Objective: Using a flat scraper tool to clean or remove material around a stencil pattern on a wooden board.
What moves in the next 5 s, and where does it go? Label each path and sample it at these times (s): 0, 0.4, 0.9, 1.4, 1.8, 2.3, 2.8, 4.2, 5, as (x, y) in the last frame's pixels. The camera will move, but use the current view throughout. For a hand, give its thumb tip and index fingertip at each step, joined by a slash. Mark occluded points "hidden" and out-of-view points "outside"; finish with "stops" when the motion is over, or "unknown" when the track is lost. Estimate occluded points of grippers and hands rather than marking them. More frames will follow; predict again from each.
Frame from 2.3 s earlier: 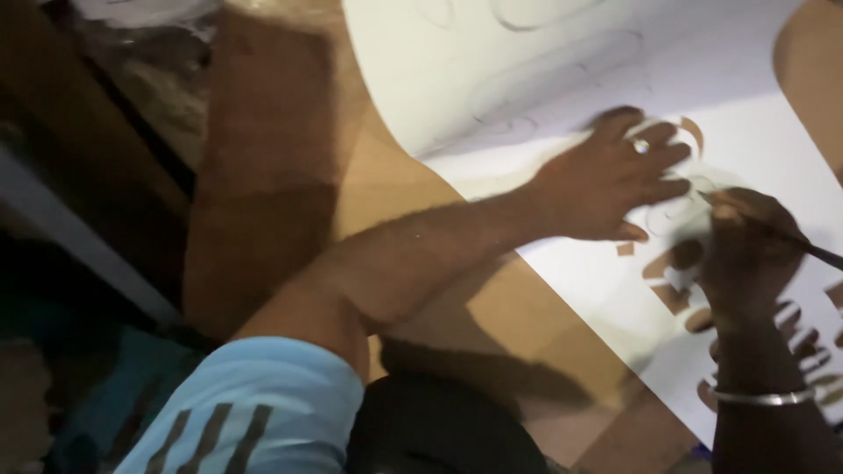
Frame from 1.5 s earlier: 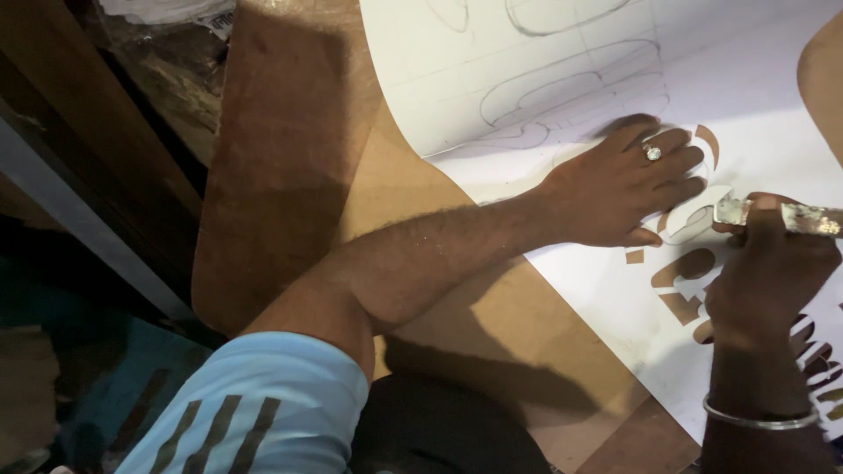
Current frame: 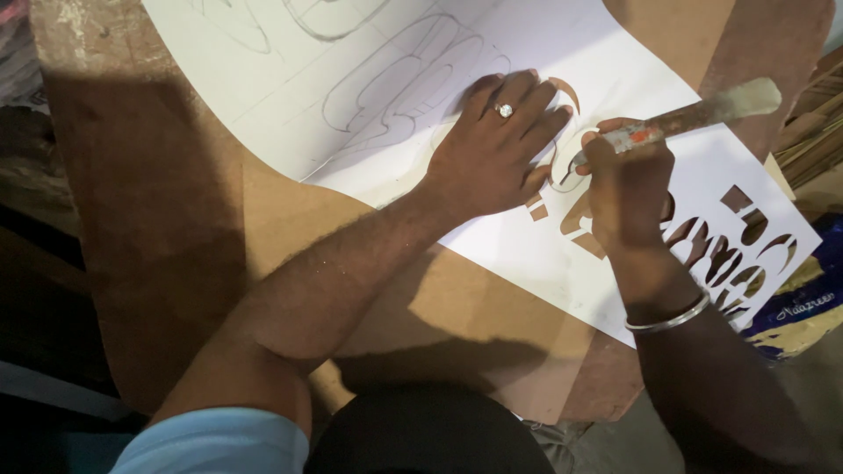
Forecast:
flat metal cutting blade: (674, 122) (674, 125) (669, 126) (651, 114) (651, 113) (698, 153) (693, 155) (690, 143) (682, 141)
left hand: (546, 165)/(565, 107) (537, 164)/(571, 119) (537, 154)/(570, 133) (536, 155)/(561, 138) (534, 152)/(561, 133) (539, 164)/(559, 140) (542, 158)/(557, 148) (541, 156)/(546, 148) (541, 161)/(564, 122)
right hand: (587, 137)/(593, 130) (586, 141)/(595, 132) (588, 143)/(594, 134) (582, 139)/(580, 144) (580, 141)/(577, 146) (623, 145)/(623, 137) (624, 142)/(616, 135) (609, 143)/(602, 135) (610, 140)/(600, 139)

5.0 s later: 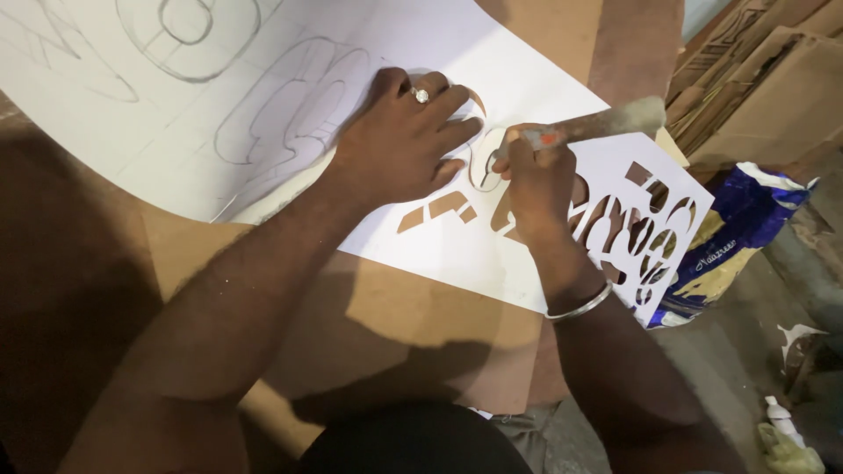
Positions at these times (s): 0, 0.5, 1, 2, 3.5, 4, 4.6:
flat metal cutting blade: (580, 129) (570, 116) (532, 164) (593, 185) (593, 193) (587, 201) (592, 209)
small white paper cutout scrap: hidden hidden (463, 219) (414, 394) stops
left hand: (457, 164)/(471, 124) (458, 162)/(467, 102) (451, 145)/(458, 110) (472, 213)/(491, 151) (467, 196)/(472, 155) (443, 156)/(449, 138) (454, 221)/(473, 172)
right hand: (518, 136)/(510, 136) (493, 136)/(493, 138) (469, 215)/(470, 214) (530, 164)/(528, 159) (534, 174)/(532, 166) (527, 181)/(532, 170) (536, 188)/(533, 181)

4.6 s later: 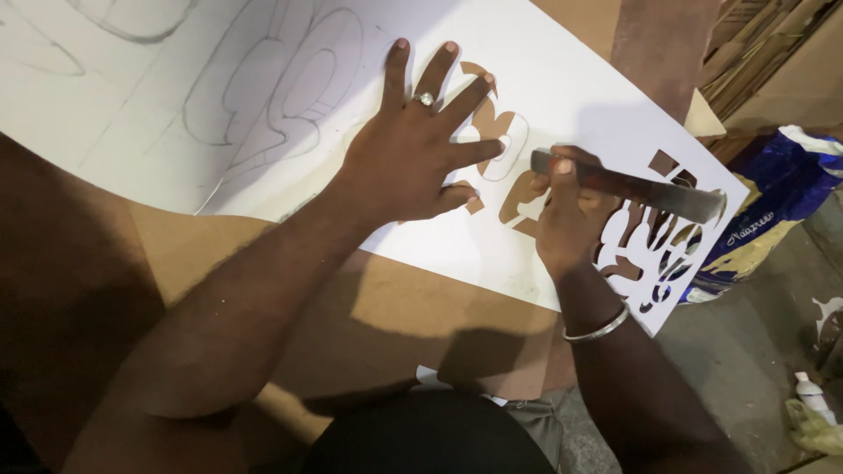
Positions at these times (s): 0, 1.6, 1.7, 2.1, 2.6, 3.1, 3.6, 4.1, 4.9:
flat metal cutting blade: (627, 186) hidden hidden (645, 132) (629, 94) (605, 93) (578, 102) (563, 105) (577, 102)
left hand: (471, 201)/(493, 146) (468, 196)/(495, 139) (463, 200)/(493, 143) (467, 204)/(496, 146) (466, 204)/(492, 143) (468, 203)/(490, 134) (466, 203)/(483, 148) (465, 200)/(485, 140) (466, 176)/(485, 132)

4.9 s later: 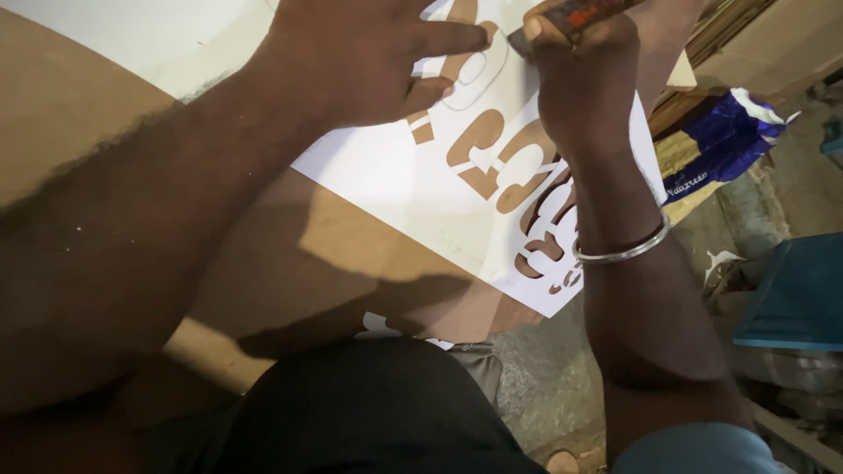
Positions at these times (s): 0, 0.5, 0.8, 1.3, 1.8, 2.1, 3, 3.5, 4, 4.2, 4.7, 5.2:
flat metal cutting blade: (586, 12) (604, 14) (618, 16) (631, 20) (630, 35) (627, 44) (608, 78) (594, 92) (589, 100) (582, 104) (572, 115) (564, 120)
right hand: (534, 24)/(534, 35) (531, 28)/(534, 49) (533, 31)/(535, 49) (532, 36)/(525, 50) (532, 41)/(523, 62) (531, 49)/(520, 73) (533, 69)/(516, 69) (523, 78)/(500, 83) (516, 83)/(501, 83) (511, 87)/(495, 88) (500, 96)/(486, 99) (491, 103)/(479, 105)

